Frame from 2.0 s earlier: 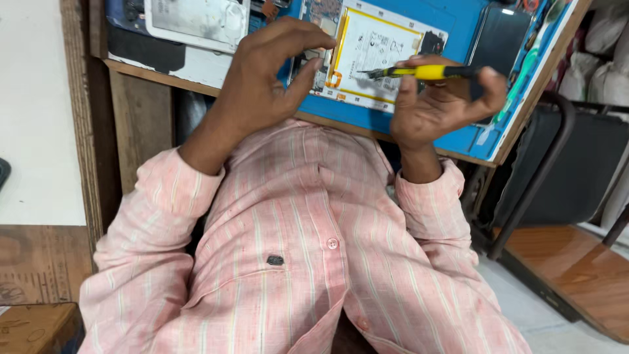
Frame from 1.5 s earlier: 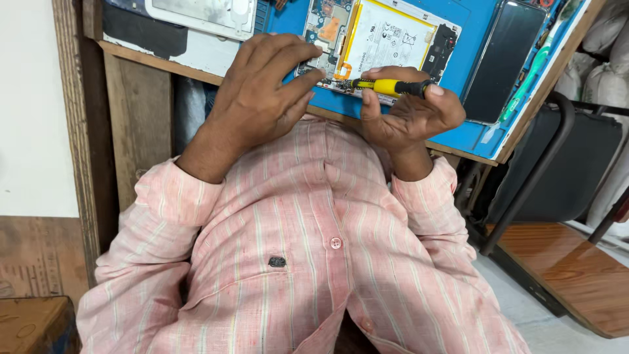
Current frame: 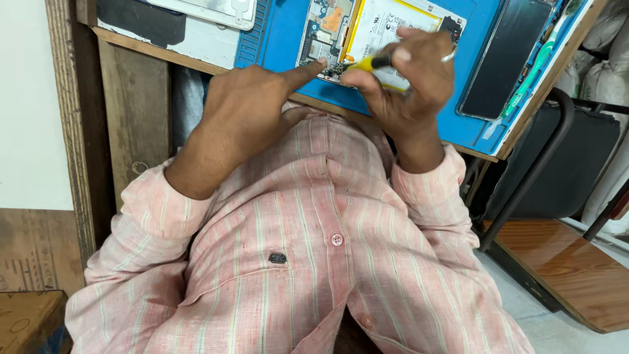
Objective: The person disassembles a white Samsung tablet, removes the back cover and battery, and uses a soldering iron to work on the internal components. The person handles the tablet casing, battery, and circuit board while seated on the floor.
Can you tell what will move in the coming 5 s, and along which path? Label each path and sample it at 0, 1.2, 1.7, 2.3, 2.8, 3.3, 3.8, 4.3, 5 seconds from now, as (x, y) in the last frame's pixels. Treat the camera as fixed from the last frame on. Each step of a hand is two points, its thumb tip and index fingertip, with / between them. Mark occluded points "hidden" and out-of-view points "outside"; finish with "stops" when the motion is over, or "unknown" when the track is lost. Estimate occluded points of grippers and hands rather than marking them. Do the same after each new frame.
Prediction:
yellow and black precision screwdriver: (366, 65) (361, 82) (361, 68) (359, 72) (362, 74) (378, 60) (450, 38) (432, 43) (427, 42)
left hand: (309, 115)/(320, 61) (297, 120)/(299, 57) (297, 116)/(298, 47) (298, 113)/(300, 47) (292, 109)/(299, 51) (294, 111)/(298, 53) (354, 87)/(352, 60) (373, 80)/(369, 59) (370, 70)/(366, 57)
right hand: (342, 85)/(396, 53) (341, 103)/(394, 69) (336, 90)/(386, 52) (342, 88)/(384, 56) (356, 92)/(395, 62) (358, 83)/(423, 42) (462, 46)/(517, 14) (440, 52)/(491, 17) (436, 48)/(484, 18)

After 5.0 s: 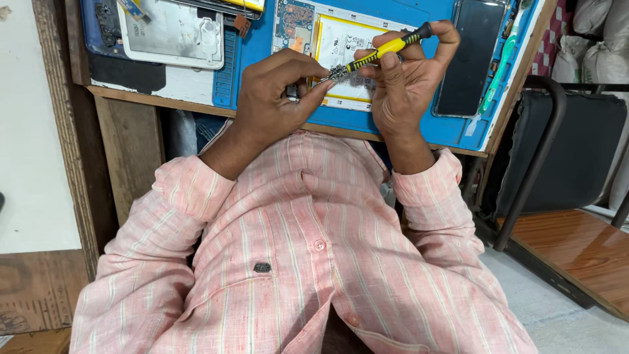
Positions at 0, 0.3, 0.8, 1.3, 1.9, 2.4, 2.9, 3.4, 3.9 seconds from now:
yellow and black precision screwdriver: (381, 52) (381, 53) (381, 55) (382, 61) (403, 52) (399, 52) (399, 55) (398, 56) (378, 56)
left hand: (330, 86)/(323, 74) (328, 83)/(322, 76) (328, 82)/(322, 74) (329, 80)/(322, 73) (327, 72)/(328, 61) (330, 78)/(330, 61) (327, 75)/(327, 65) (327, 77)/(327, 66) (283, 83)/(301, 64)
right hand: (389, 56)/(429, 22) (386, 57)/(430, 25) (385, 61)/(428, 30) (381, 67)/(429, 46) (412, 60)/(462, 33) (410, 57)/(455, 30) (406, 62)/(455, 36) (401, 64)/(452, 42) (376, 67)/(433, 44)

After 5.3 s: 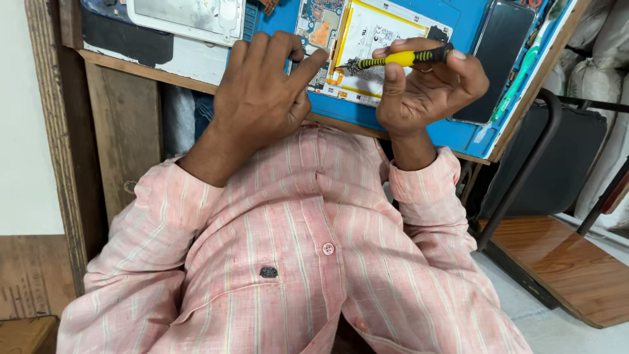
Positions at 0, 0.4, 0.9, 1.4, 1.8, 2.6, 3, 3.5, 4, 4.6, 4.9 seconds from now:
yellow and black precision screwdriver: (395, 60) (404, 57) (382, 80) (386, 77) (379, 80) (348, 92) (356, 95) (348, 92) (346, 80) (346, 78) (341, 83)
left hand: (299, 85)/(317, 51) (310, 97)/(312, 57) (323, 98)/(316, 89) (284, 71)/(270, 71) (278, 67)/(272, 58) (293, 94)/(290, 53) (292, 91)/(294, 51) (295, 94)/(302, 44) (300, 96)/(303, 39) (300, 96)/(304, 34) (299, 94)/(303, 30)
right hand: (390, 68)/(449, 58) (399, 66)/(462, 52) (380, 90)/(439, 74) (380, 84)/(431, 78) (373, 91)/(424, 79) (344, 104)/(385, 100) (349, 108)/(389, 103) (339, 108)/(384, 99) (338, 95)/(381, 74) (342, 97)/(384, 71) (348, 92)/(381, 68)

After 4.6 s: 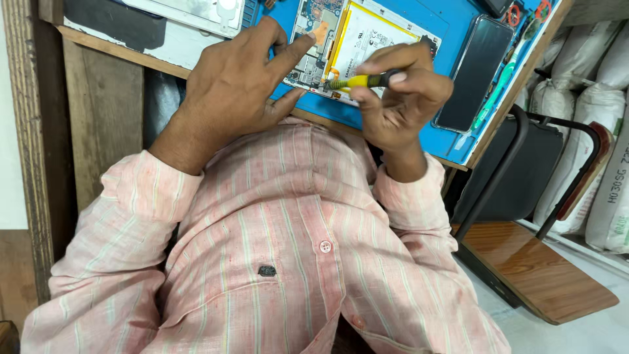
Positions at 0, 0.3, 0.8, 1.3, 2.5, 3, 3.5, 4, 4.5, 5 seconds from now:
yellow and black precision screwdriver: (357, 82) (351, 86) (389, 70) (442, 43) (375, 64) (375, 62) (368, 57) (381, 56) (386, 57) (392, 58)
small grey and black speaker module: (307, 67) (307, 67) (307, 67) (307, 67) hidden hidden hidden hidden hidden (308, 88)
left hand: (302, 97)/(312, 36) (301, 95)/(312, 31) (306, 102)/(312, 61) (296, 68)/(288, 67) unknown
right hand: (350, 100)/(395, 77) (355, 96)/(392, 75) (386, 83)/(446, 60) (447, 51)/(515, 30) (419, 58)/(441, 51) (415, 58)/(439, 48) (416, 49)/(422, 57) (422, 47)/(416, 65) unknown

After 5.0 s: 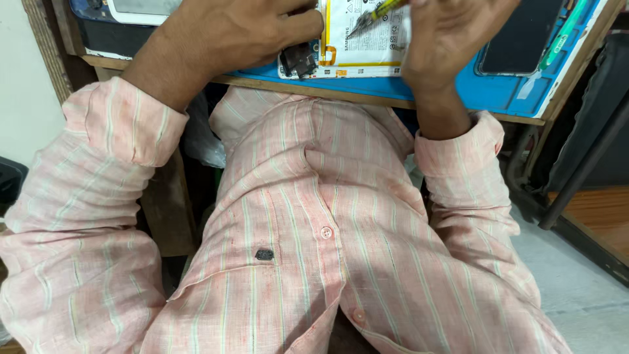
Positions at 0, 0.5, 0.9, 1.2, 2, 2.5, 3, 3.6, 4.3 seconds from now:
yellow and black precision screwdriver: (391, 5) (392, 4) (382, 7) (381, 6) (359, 25) (339, 34) (324, 42) (326, 30) (314, 26)
small grey and black speaker module: (299, 60) (301, 55) (295, 64) (295, 64) (261, 38) (260, 52) (258, 53) (262, 56) (279, 56)
left hand: (298, 31)/(299, 27) (297, 69)/(287, 32) (292, 86)/(278, 54) (290, 86)/(280, 53) (256, 66)/(243, 23) (255, 73)/(249, 36) (256, 74)/(247, 33) (259, 79)/(251, 39) (273, 78)/(269, 36)

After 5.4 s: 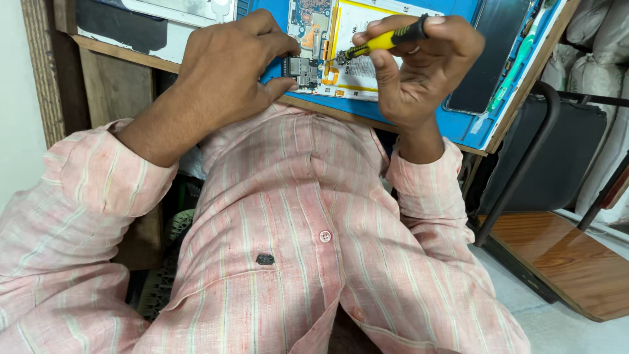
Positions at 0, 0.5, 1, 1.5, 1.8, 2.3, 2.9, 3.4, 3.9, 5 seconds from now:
yellow and black precision screwdriver: (381, 41) (395, 34) (395, 35) (394, 34) (396, 35) (393, 34) (395, 33) (404, 28) (404, 29) (354, 69)
left hand: (291, 89)/(295, 52) (299, 90)/(303, 53) (303, 92)/(310, 61) (298, 99)/(310, 63) (299, 97)/(314, 65) (294, 91)/(302, 70) (284, 94)/(307, 69) (261, 107)/(306, 76) (268, 102)/(303, 70) (250, 97)/(296, 65)
right hand: (372, 54)/(426, 25) (385, 46)/(445, 16) (388, 46)/(445, 18) (386, 44)/(444, 14) (388, 44)/(446, 15) (386, 44)/(444, 14) (388, 41)/(444, 13) (397, 36)/(457, 10) (401, 40)/(463, 16) (351, 81)/(403, 53)

